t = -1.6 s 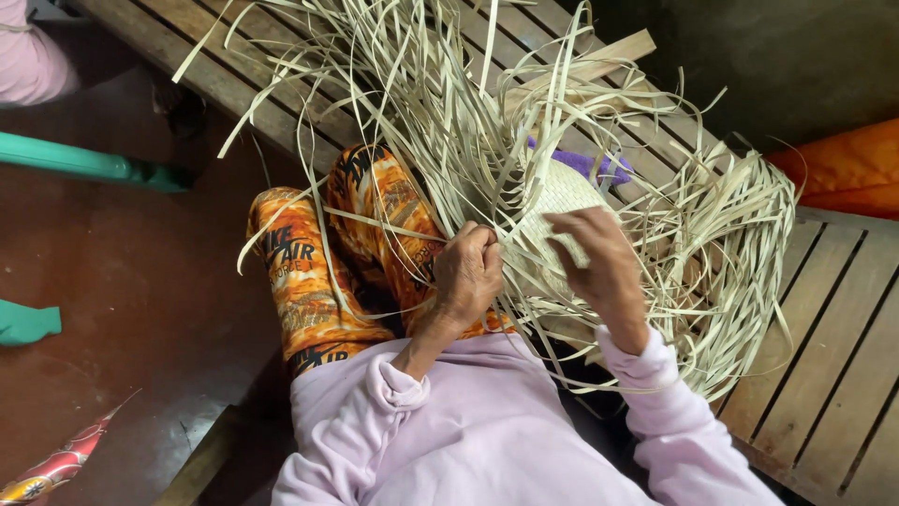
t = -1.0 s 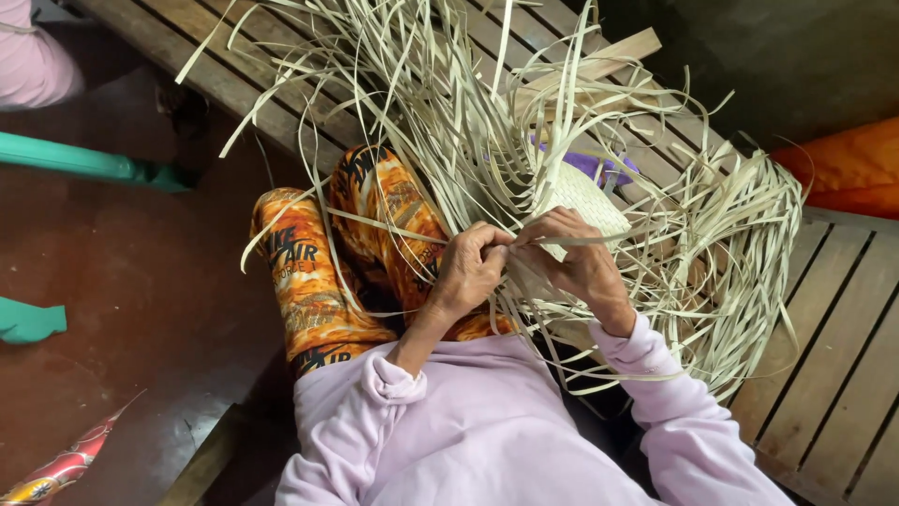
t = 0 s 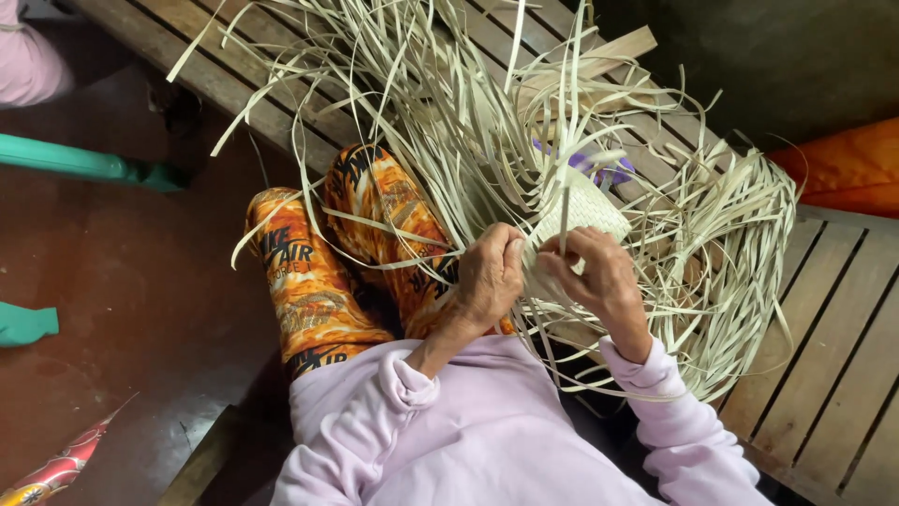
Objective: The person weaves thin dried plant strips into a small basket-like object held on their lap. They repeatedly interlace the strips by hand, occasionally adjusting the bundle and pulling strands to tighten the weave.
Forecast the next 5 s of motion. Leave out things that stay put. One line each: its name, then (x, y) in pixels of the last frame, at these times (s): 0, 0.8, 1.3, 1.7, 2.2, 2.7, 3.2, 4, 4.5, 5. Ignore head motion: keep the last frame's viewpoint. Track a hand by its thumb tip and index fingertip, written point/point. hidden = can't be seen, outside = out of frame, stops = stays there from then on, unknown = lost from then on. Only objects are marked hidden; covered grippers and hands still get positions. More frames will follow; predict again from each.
partly woven straw basket with loose strip ends: (559, 222) (561, 224) (561, 220) (564, 222) (564, 226) (567, 222) (570, 227) (586, 226) (581, 215) (571, 214)
left hand: (514, 240)/(521, 243) (525, 241)/(524, 245) (524, 234)/(525, 245) (530, 241)/(534, 246) (540, 253)/(536, 250) (527, 236)/(530, 235) (531, 231)/(533, 234) (586, 214)/(583, 217) (533, 232)/(547, 221) (541, 239)/(534, 244)
right hand: (543, 257)/(548, 258) (543, 230)/(536, 226) (543, 259)/(543, 254) (547, 267)/(551, 273) (565, 238)/(561, 241) (527, 234)/(533, 221) (548, 263)/(554, 261) (582, 239)/(578, 262) (536, 248)/(534, 242) (559, 239)/(555, 225)

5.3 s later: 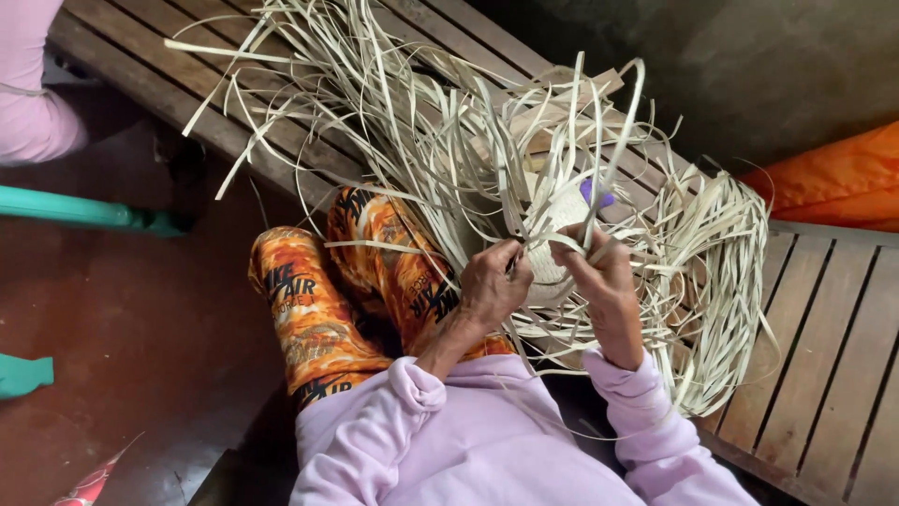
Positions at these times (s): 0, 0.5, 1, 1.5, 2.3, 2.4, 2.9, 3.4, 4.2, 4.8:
left hand: (524, 261)/(518, 269) (524, 253)/(526, 260) (529, 251)/(525, 258) (523, 245)/(515, 240) (522, 247)/(525, 252) (525, 244)/(526, 247) (528, 243)/(530, 248) (522, 228)/(521, 231) (561, 309)/(548, 317) (505, 253)/(492, 259)
right hand: (557, 251)/(553, 241) (540, 264)/(550, 274) (605, 297)/(602, 307) (527, 261)/(531, 257) (525, 263)/(535, 258) (530, 266)/(539, 256) (523, 305)/(535, 303) outside/(480, 495) (678, 415)/(615, 417) (584, 232)/(560, 249)

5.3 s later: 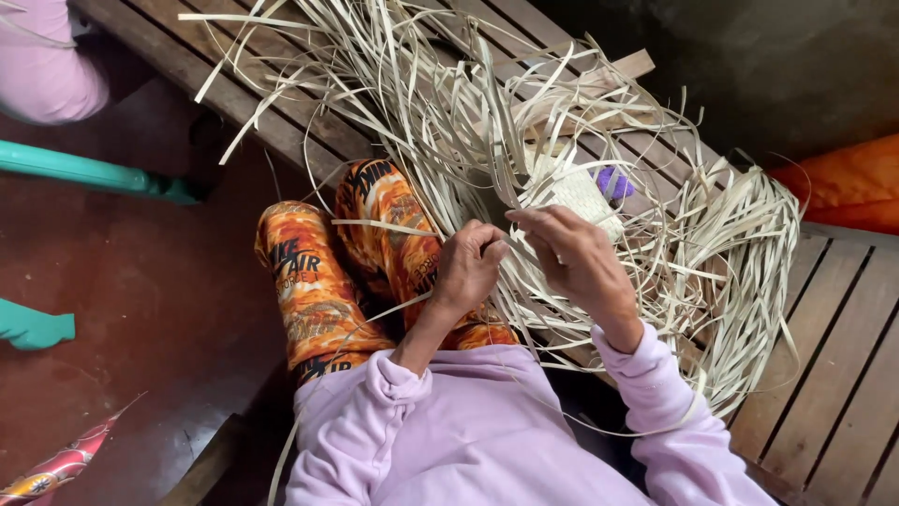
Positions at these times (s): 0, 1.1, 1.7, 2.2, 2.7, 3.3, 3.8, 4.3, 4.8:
left hand: (504, 245)/(507, 250) (511, 241)/(513, 247) (518, 252)/(517, 257) (511, 244)/(513, 241) (517, 237)/(513, 240) (523, 242)/(524, 247) (521, 244)/(519, 247) (520, 241)/(521, 237) (528, 238)/(526, 236)
right hand: (528, 237)/(507, 220) (537, 272)/(539, 268) (527, 239)/(527, 256) (518, 240)/(517, 229) (533, 265)/(535, 265) (532, 258)/(539, 259) (551, 238)/(543, 238) (542, 237)/(548, 235) (552, 255)/(552, 259)

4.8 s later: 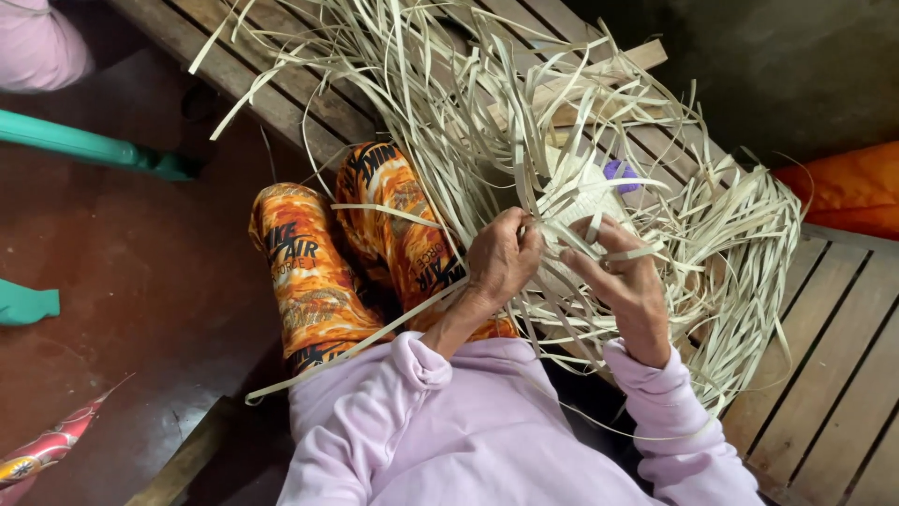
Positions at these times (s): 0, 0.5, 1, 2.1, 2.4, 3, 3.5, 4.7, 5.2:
left hand: (534, 232)/(532, 230) (540, 235)/(538, 230) (546, 241)/(539, 239) (543, 230)/(540, 233) (547, 230)/(544, 235) (543, 229)/(541, 230) (538, 229)/(544, 236) (535, 221)/(532, 237) (531, 288)/(512, 303)
right hand: (560, 251)/(560, 255) (546, 248)/(551, 256) (608, 249)/(584, 219) (585, 281)/(600, 254) (543, 326)/(549, 331) (639, 219)/(646, 222) (546, 224)/(549, 225) (460, 365)/(460, 340) (552, 236)/(552, 218)

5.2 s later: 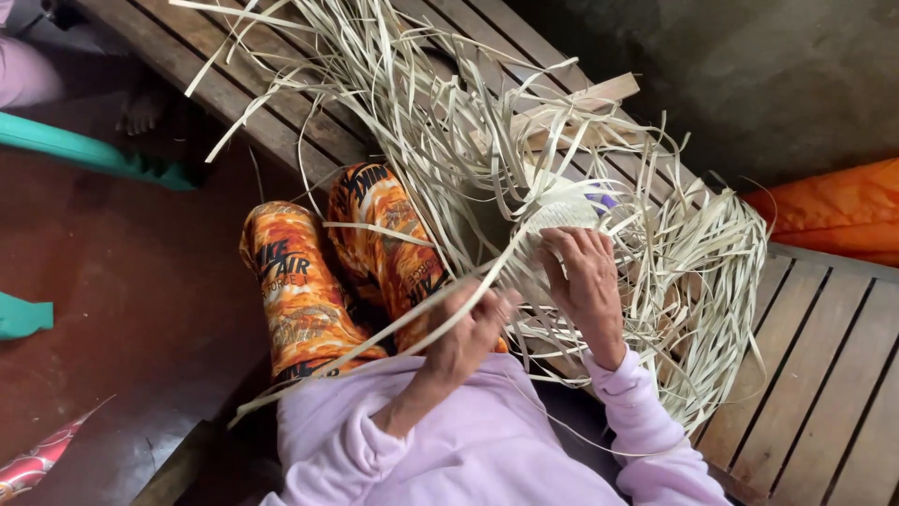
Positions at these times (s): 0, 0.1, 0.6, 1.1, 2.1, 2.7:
left hand: (519, 302)/(501, 318) (558, 340)/(540, 349) (505, 256)/(495, 266) (502, 267)/(500, 272) (503, 262)/(513, 258) (511, 257)/(516, 262)
right hand: (538, 252)/(538, 235) (537, 253)/(537, 236) (534, 261)/(530, 242) (546, 254)/(546, 252) (523, 277)/(518, 278) (526, 287)/(524, 289)

